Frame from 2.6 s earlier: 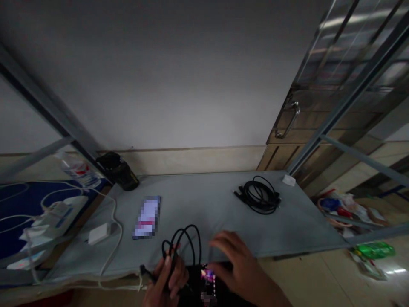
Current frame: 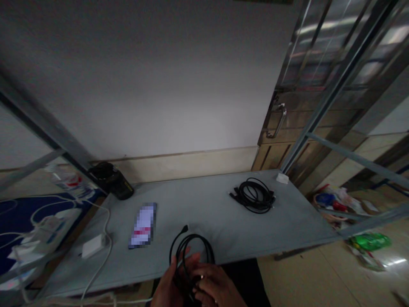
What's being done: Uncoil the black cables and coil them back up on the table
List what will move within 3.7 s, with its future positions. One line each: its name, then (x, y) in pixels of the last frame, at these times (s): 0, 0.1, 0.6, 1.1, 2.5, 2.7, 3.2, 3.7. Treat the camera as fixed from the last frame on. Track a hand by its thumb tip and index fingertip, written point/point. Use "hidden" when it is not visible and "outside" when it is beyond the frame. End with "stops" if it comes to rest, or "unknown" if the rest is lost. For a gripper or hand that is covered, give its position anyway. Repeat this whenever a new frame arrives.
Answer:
black cable: (193, 256) (195, 253) (207, 243) (205, 228) (203, 218) stops
black cable: (255, 196) (255, 196) (255, 196) (255, 196) (255, 196) (255, 196) (255, 189) (274, 172)
left hand: (177, 255)/(189, 250) (179, 253)/(191, 249) (200, 246)/(199, 239) (193, 239)/(188, 224) (197, 240)/(190, 228) (193, 241)/(189, 230) stops
right hand: (193, 299)/(190, 289) (191, 294)/(188, 281) (198, 293)/(196, 260) (223, 242)/(215, 242) (236, 223)/(235, 215) (250, 208)/(255, 200) (255, 188)/(257, 192) (280, 159)/(276, 162)

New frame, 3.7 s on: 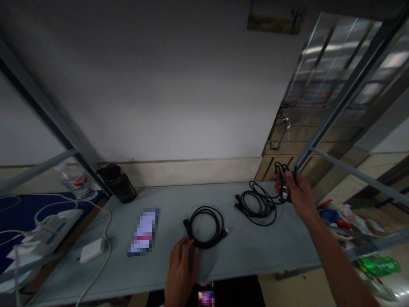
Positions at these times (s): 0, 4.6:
black cable: (280, 184) (234, 256)
left hand: (195, 251)/(194, 241) (145, 245)/(143, 237)
right hand: (286, 172)/(281, 175) (315, 248)/(299, 256)

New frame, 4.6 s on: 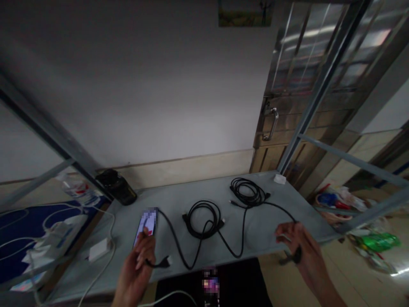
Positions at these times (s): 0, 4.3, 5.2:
black cable: (224, 239) (211, 249) (203, 225)
left hand: (146, 240)/(143, 232) (202, 254)/(199, 265) (189, 221)/(186, 218)
right hand: (297, 225)/(286, 234) (210, 285)/(212, 288) (221, 231)/(213, 216)

